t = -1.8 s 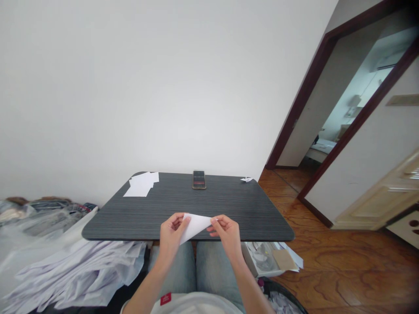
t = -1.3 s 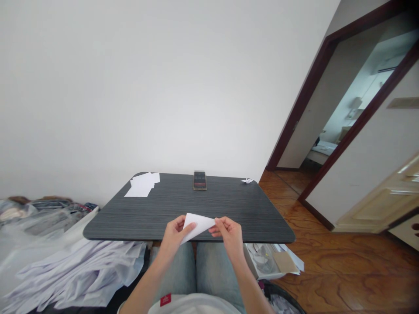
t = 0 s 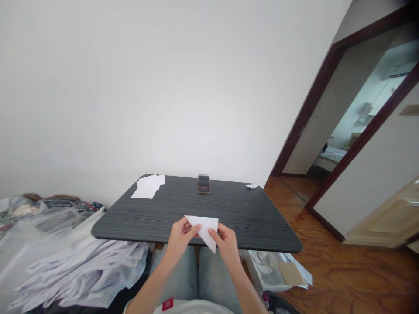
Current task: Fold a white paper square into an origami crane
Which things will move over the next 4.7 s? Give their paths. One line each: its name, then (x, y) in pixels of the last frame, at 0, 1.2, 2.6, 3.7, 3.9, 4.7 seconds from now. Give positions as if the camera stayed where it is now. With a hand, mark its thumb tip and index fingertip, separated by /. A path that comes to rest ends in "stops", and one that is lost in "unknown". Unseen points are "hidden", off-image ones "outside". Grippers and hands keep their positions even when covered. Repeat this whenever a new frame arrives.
white folded paper square: (206, 229) (215, 221) (222, 236) (223, 236) (221, 236) (216, 240)
left hand: (201, 225)/(201, 220) (210, 239)/(208, 234) (217, 243)/(217, 233) (210, 247)/(211, 245) (214, 245)/(214, 239) (216, 237)/(214, 234)
right hand: (209, 228)/(207, 231) (223, 221)/(223, 230) (224, 216)/(224, 223) (227, 215)/(226, 219) (223, 217)/(224, 220) (218, 218)/(222, 218)

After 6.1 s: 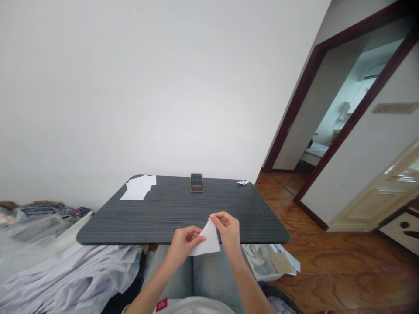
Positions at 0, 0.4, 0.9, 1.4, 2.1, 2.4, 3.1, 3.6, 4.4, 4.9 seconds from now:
white folded paper square: (208, 241) (208, 241) (207, 242) (205, 243) (202, 245) (201, 246) (187, 229) (193, 241) (192, 225) (195, 221)
left hand: (207, 238)/(206, 236) (206, 238)/(206, 237) (206, 239)/(205, 239) (204, 239)/(203, 238) (207, 232)/(205, 237) (207, 233)/(205, 238) (183, 218)/(182, 216) (198, 227)/(199, 226) (192, 225)/(191, 214) (205, 255)/(207, 231)
right hand: (211, 216)/(211, 218) (211, 216)/(211, 220) (213, 216)/(213, 220) (214, 217)/(212, 216) (207, 221)/(207, 224) (206, 222)/(207, 227) (206, 232)/(206, 234) (203, 222)/(202, 227) (206, 223)/(209, 228) (210, 221)/(212, 229)

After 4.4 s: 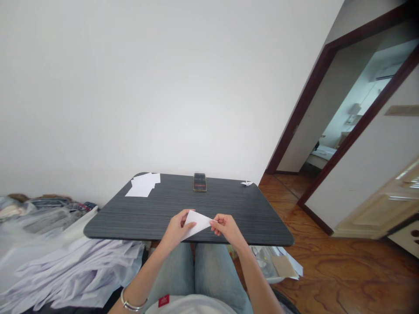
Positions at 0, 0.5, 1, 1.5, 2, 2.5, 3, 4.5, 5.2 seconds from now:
left hand: (196, 223)/(195, 212) (209, 253)/(210, 230) (207, 251)/(208, 228) (207, 249)/(208, 228) (205, 248)/(208, 228) (203, 247)/(203, 228) (199, 247)/(201, 228) (186, 241)/(190, 227) (187, 241)/(193, 227)
right hand: (210, 221)/(213, 227) (214, 220)/(215, 228) (215, 224)/(216, 231) (215, 240)/(209, 227) (210, 240)/(208, 228) (208, 240)/(206, 228) (207, 240)/(206, 228) (206, 243)/(211, 228) (196, 243)/(199, 227)

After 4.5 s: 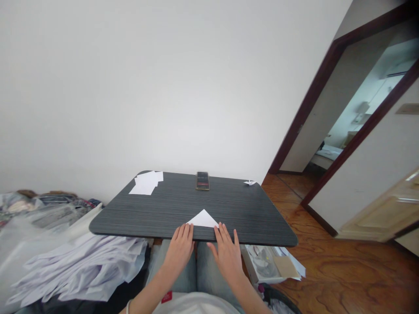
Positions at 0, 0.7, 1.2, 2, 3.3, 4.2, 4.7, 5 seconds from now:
left hand: (190, 239)/(194, 225) (191, 239)/(196, 226) (186, 239)/(195, 224) (212, 245)/(217, 227) (187, 241)/(192, 226) (207, 245)/(213, 228) (208, 241)/(214, 227) (190, 243)/(198, 228)
right hand: (209, 242)/(215, 227) (200, 241)/(203, 225) (214, 242)/(218, 226) (216, 242)/(218, 227) (219, 241)/(221, 228) stops

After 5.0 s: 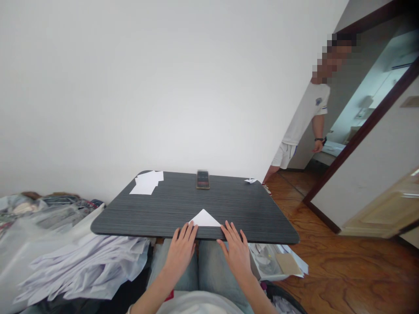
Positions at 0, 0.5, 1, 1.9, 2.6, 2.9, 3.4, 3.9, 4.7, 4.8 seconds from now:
left hand: (190, 241)/(198, 226) (180, 242)/(186, 227) (189, 230)/(189, 217) (199, 230)/(201, 228) (197, 232)/(201, 228) (193, 229)/(197, 226) (193, 234)/(202, 228) (183, 232)/(195, 226) (193, 220)/(194, 214) (194, 222)/(195, 216)
right hand: (220, 240)/(221, 226) (220, 240)/(222, 227) (220, 240)/(221, 226) (214, 226)/(210, 228) (217, 231)/(214, 233) (229, 228)/(225, 230) (219, 225)/(220, 238) (224, 223)/(223, 235) (226, 225)/(222, 238) (225, 225)/(221, 238)

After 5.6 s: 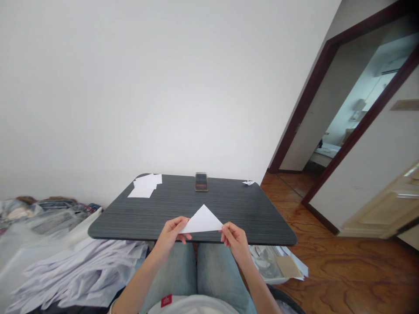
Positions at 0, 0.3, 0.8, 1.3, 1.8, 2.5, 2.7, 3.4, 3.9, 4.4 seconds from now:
left hand: (189, 220)/(193, 225) (190, 222)/(195, 221) (190, 221)/(197, 221) (194, 231)/(197, 226) (194, 230)/(196, 226) (193, 229)/(199, 225) (198, 232)/(203, 227) (193, 216)/(196, 222) (190, 215)/(194, 221) (190, 232)/(194, 225)
right hand: (223, 226)/(220, 234) (223, 226)/(220, 234) (223, 226)/(221, 234) (227, 224)/(223, 232) (223, 223)/(215, 228) (210, 227)/(207, 229) (210, 227)/(208, 221) (211, 224)/(211, 209) (221, 226)/(210, 225) (218, 231)/(212, 229)

